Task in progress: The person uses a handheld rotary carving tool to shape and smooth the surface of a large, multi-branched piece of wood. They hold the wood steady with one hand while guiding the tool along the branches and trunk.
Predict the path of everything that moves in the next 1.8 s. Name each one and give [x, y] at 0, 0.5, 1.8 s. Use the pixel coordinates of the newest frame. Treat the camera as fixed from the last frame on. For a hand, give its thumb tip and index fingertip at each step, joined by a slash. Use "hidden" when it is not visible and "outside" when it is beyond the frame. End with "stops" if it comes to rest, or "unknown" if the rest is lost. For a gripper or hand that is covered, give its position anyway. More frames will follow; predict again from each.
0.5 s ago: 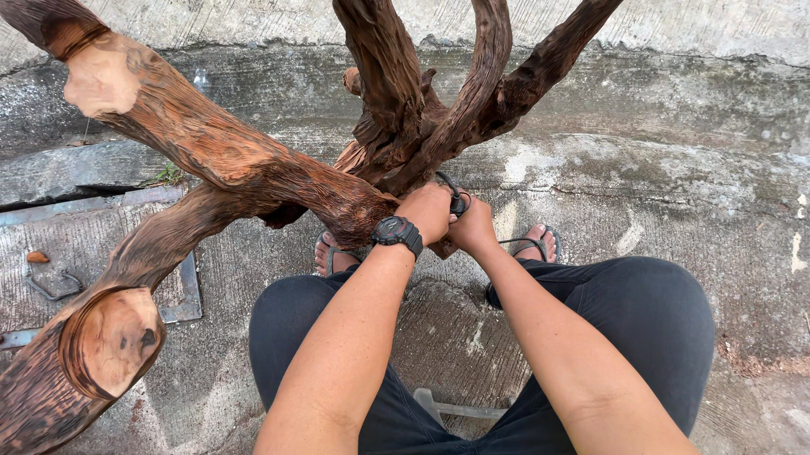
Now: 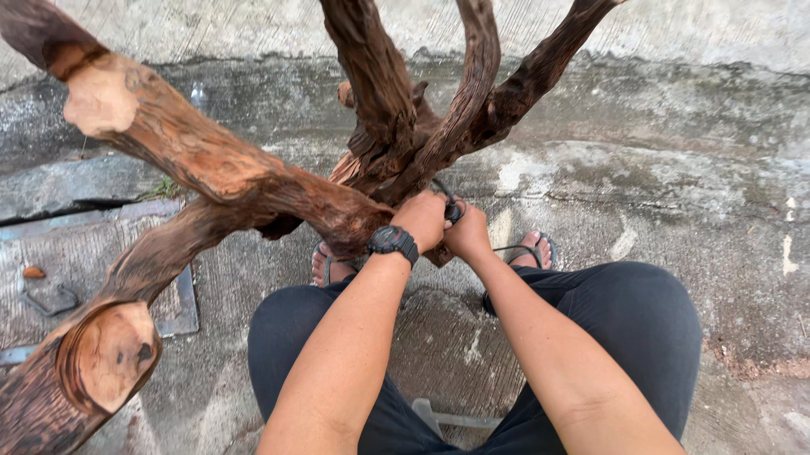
left hand: [448, 222]/[439, 205] [444, 219]/[439, 204] [395, 227]/[385, 212]
right hand: [443, 222]/[441, 210] [438, 224]/[439, 208] [429, 214]/[447, 201]

